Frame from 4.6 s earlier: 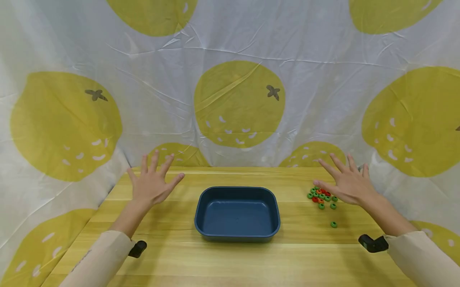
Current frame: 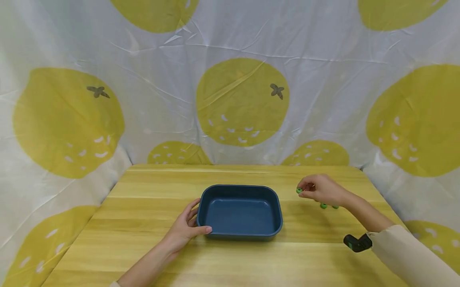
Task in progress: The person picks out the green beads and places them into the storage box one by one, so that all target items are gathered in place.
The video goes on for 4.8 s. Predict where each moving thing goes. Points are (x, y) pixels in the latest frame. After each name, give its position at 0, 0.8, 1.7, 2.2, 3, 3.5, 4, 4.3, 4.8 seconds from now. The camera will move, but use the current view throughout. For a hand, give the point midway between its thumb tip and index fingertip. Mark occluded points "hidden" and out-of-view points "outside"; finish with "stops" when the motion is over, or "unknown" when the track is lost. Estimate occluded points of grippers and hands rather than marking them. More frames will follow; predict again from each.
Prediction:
green bead: (299, 190) (280, 186) (255, 181) (240, 182) (226, 188) (215, 214) stops
right hand: (295, 194) (274, 187) (248, 183) (233, 185) (220, 189) (214, 190) (219, 189) (227, 188) (238, 186)

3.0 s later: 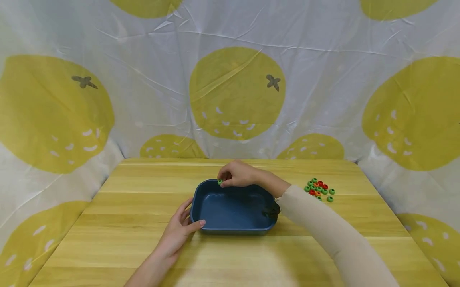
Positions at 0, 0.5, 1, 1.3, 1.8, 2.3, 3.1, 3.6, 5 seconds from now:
green bead: (220, 183) (209, 209) stops
right hand: (215, 184) (209, 185) (214, 183) (222, 183) (233, 180) (243, 179) (264, 180) (278, 182) (317, 192)

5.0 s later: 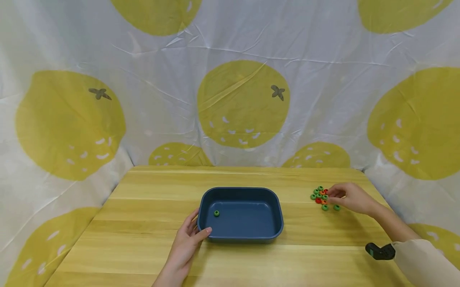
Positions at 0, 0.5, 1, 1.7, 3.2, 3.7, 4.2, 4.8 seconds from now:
green bead: (337, 207) (337, 207) (335, 206) (336, 202) (296, 185) (285, 182) (269, 181) (256, 183)
right hand: (323, 199) (333, 208) (331, 210) (331, 206) (292, 187) (279, 185) (265, 184) (251, 187)

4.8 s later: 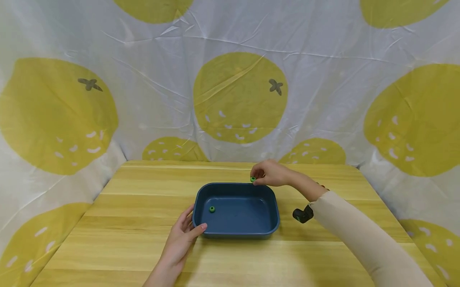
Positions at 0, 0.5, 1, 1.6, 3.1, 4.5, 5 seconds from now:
green bead: (253, 179) (242, 182) (234, 184) (223, 188) (218, 208) stops
right hand: (248, 183) (236, 185) (228, 187) (218, 191) (225, 190) (254, 186) (267, 185)

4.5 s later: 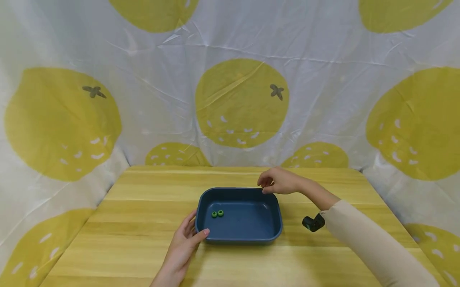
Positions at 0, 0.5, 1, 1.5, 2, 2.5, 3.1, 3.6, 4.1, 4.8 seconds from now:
green bead: hidden (323, 208) (323, 208) (323, 208) (323, 208) (323, 208) (323, 209) (324, 207) (316, 201) (305, 196)
right hand: (256, 190) (269, 189) (283, 193) (295, 194) (310, 200) (321, 209) (319, 211) (318, 210) (311, 203) (300, 198)

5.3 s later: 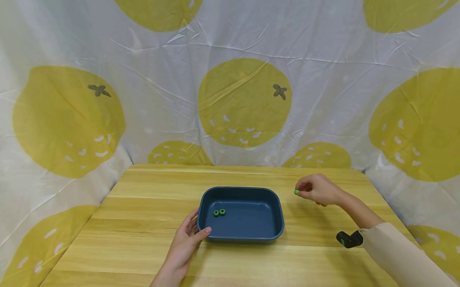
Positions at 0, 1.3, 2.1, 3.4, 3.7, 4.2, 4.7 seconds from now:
green bead: (296, 192) (273, 184) (253, 183) (253, 202) stops
right hand: (293, 194) (269, 187) (250, 187) (228, 191) (237, 188) (249, 186) (259, 186)

